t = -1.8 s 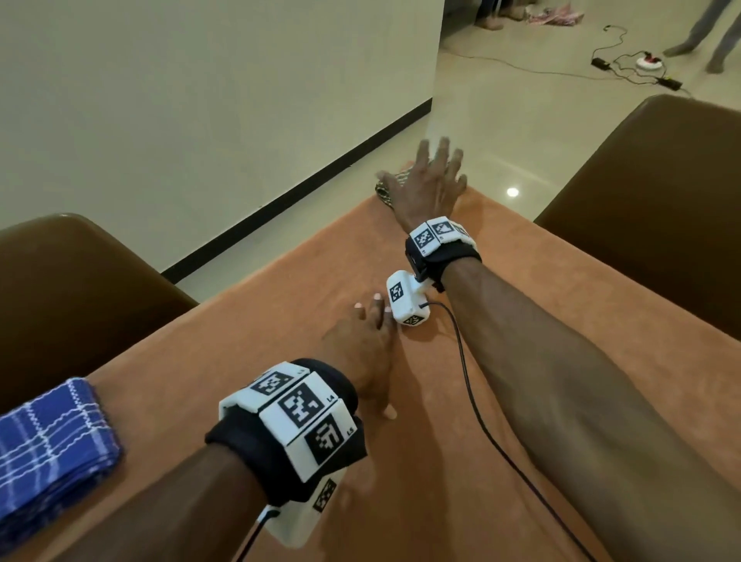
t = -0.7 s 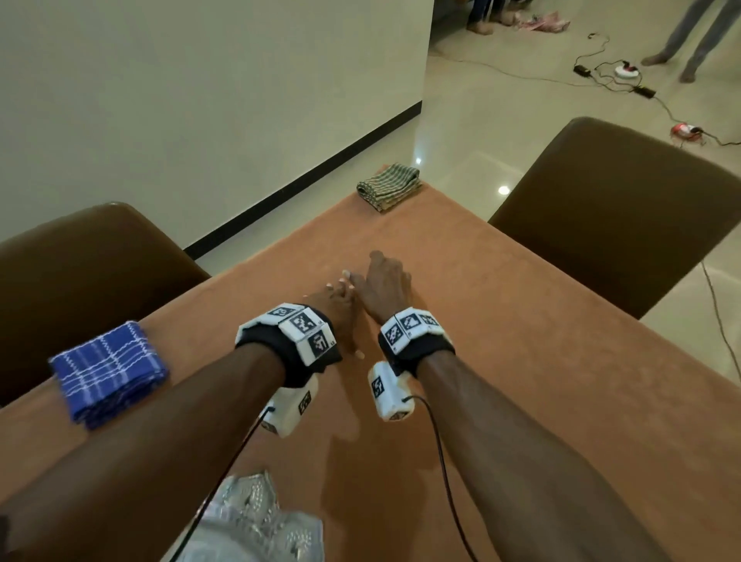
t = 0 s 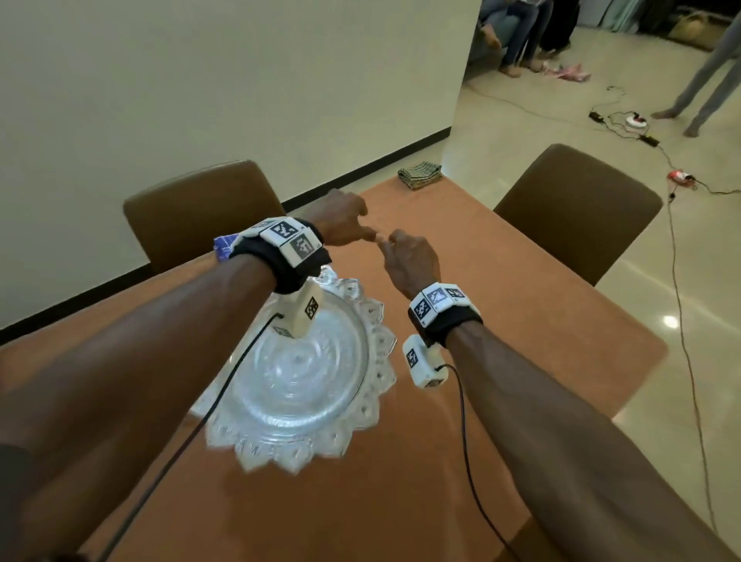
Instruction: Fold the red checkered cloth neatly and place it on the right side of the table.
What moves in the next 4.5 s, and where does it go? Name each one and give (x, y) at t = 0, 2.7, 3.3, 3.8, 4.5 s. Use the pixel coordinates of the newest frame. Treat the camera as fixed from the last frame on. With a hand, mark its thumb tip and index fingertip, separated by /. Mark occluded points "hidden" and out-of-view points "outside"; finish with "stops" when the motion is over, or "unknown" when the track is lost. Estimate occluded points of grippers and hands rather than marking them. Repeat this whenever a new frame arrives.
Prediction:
left hand: (379, 233)/(361, 210) outside outside outside outside
right hand: (381, 238)/(392, 246) outside outside (79, 463)/(127, 421) outside

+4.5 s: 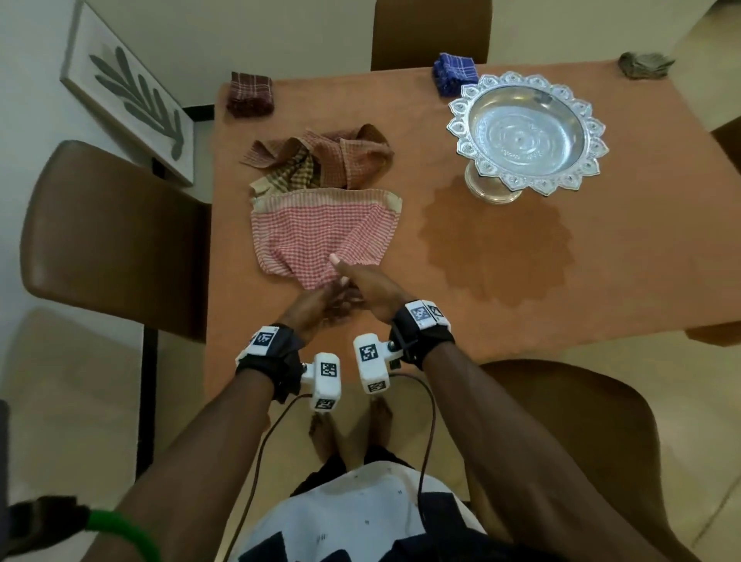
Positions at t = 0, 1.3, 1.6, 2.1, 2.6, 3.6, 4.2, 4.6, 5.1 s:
red checkered cloth: (324, 235) (307, 151) (349, 162) (346, 281) (339, 283) stops
left hand: (346, 278)/(358, 288) (173, 113)/(181, 134) (225, 148)/(231, 168) (279, 323)/(264, 336) (251, 263)/(235, 278) (257, 209)/(246, 202) (292, 231)/(272, 214) (298, 237)/(278, 222) (300, 254)/(279, 239)
right hand: (330, 261)/(334, 284) (411, 82)/(423, 63) (466, 148)/(470, 130) (445, 321)/(442, 326) (418, 245)/(420, 245) (404, 192)/(411, 191) (372, 223)/(384, 199) (357, 230)/(366, 210) (342, 258)/(351, 236)

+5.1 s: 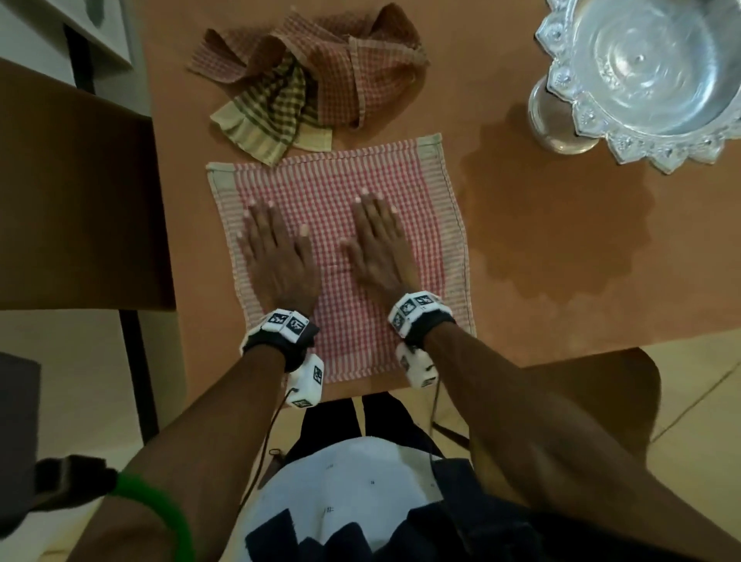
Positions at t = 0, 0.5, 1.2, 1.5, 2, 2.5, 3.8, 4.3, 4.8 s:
left hand: (296, 232)/(265, 208) (317, 274)/(284, 247) (293, 325)/(253, 303) (269, 337)/(221, 324) (290, 310)/(253, 280) (311, 221)/(287, 185) (301, 311)/(260, 290) (272, 346)/(245, 357) (268, 388)/(243, 388)
right hand: (354, 237)/(365, 202) (361, 271)/(375, 232) (430, 309)/(448, 271) (379, 300)/(399, 260) (428, 273)/(449, 241) (396, 197)/(421, 167) (439, 295)/(459, 260) unknown

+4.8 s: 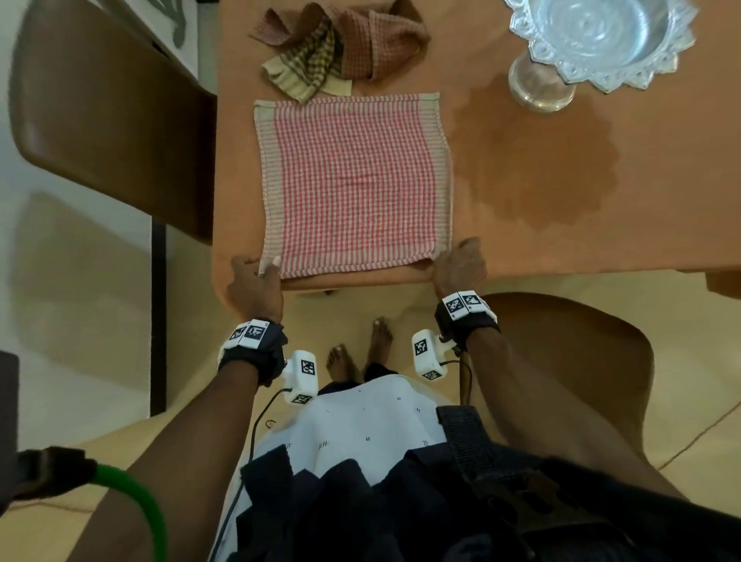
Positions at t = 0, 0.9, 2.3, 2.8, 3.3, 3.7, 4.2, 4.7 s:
red checkered cloth: (354, 185) (355, 171) (350, 136) (347, 130) (351, 129) (351, 136) (347, 142) (346, 151)
left hand: (278, 258)/(257, 260) (274, 241)/(272, 225) (260, 96)/(254, 108) (271, 115)/(251, 136) (286, 152)/(272, 175) (273, 167)/(252, 171) (265, 139)/(241, 141) (265, 112)/(256, 118)
right hand: (448, 249)/(457, 246) (454, 216)/(449, 215) (432, 84)/(433, 89) unknown

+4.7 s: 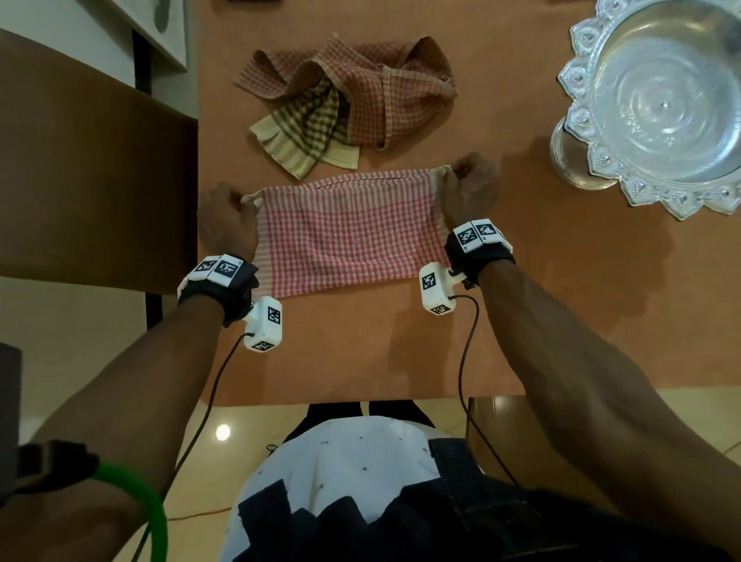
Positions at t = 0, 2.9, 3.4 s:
left hand: (253, 196)/(244, 198) (284, 265)/(267, 252) (325, 229)/(311, 200)
right hand: (450, 172)/(453, 183) (422, 246)/(421, 229) (357, 229)/(368, 196)

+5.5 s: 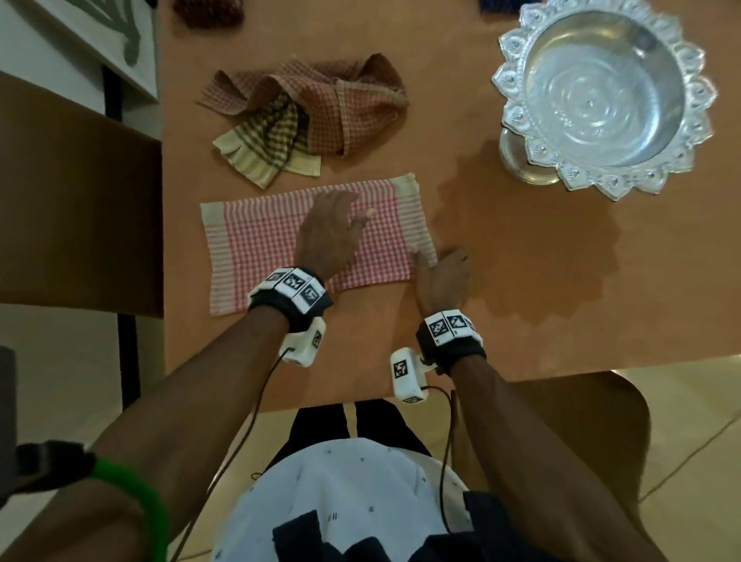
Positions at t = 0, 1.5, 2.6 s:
red checkered cloth: (315, 241) (331, 226) (272, 245)
left hand: (368, 209)/(354, 202) (447, 200)/(405, 202) (224, 212)/(216, 201)
right hand: (422, 249)/(451, 256) (430, 263)/(443, 252) (231, 315)/(220, 284)

